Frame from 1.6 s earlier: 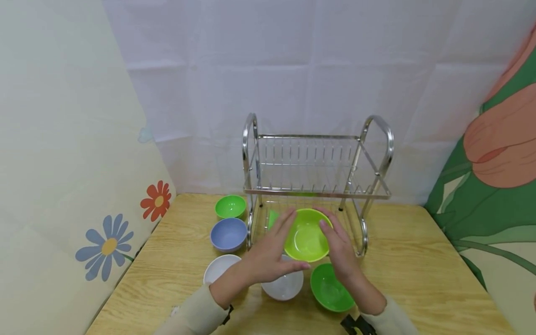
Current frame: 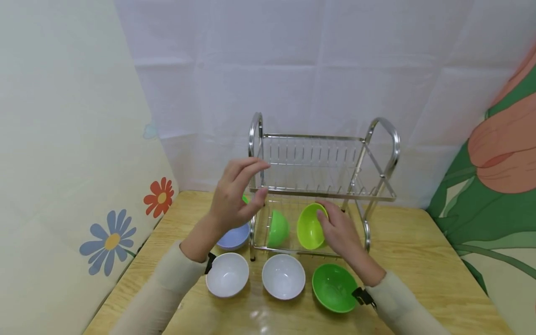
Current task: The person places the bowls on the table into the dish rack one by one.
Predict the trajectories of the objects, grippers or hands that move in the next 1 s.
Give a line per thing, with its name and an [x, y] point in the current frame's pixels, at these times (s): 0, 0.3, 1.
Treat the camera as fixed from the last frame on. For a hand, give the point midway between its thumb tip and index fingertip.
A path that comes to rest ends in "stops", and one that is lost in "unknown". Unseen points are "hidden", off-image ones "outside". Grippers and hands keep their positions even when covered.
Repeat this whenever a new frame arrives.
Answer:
yellow-green plastic bowl: [312, 227] [307, 227] [297, 232]
left hand: [269, 176] [266, 152] [269, 124]
right hand: [320, 206] [310, 209] [298, 210]

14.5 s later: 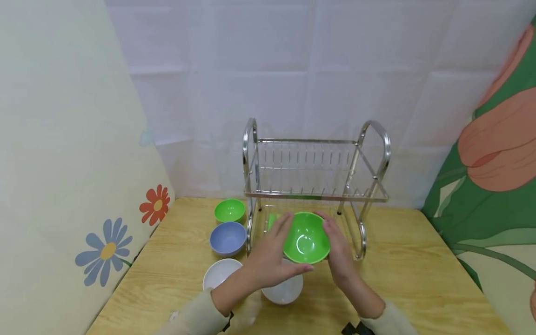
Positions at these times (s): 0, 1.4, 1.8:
green plastic bowl: [306, 238] [318, 226] [308, 232]
left hand: [306, 240] [263, 149] [266, 133]
right hand: [323, 218] [331, 207] [316, 213]

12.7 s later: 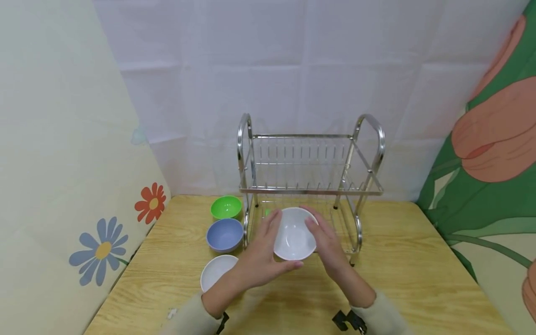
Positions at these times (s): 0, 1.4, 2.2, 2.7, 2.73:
white plastic bowl: [295, 234] [307, 233] [320, 227] stops
left hand: [295, 237] [283, 224] [253, 159] [252, 143] [252, 142]
right hand: [306, 214] [315, 211] [325, 207] [320, 205] [320, 205]

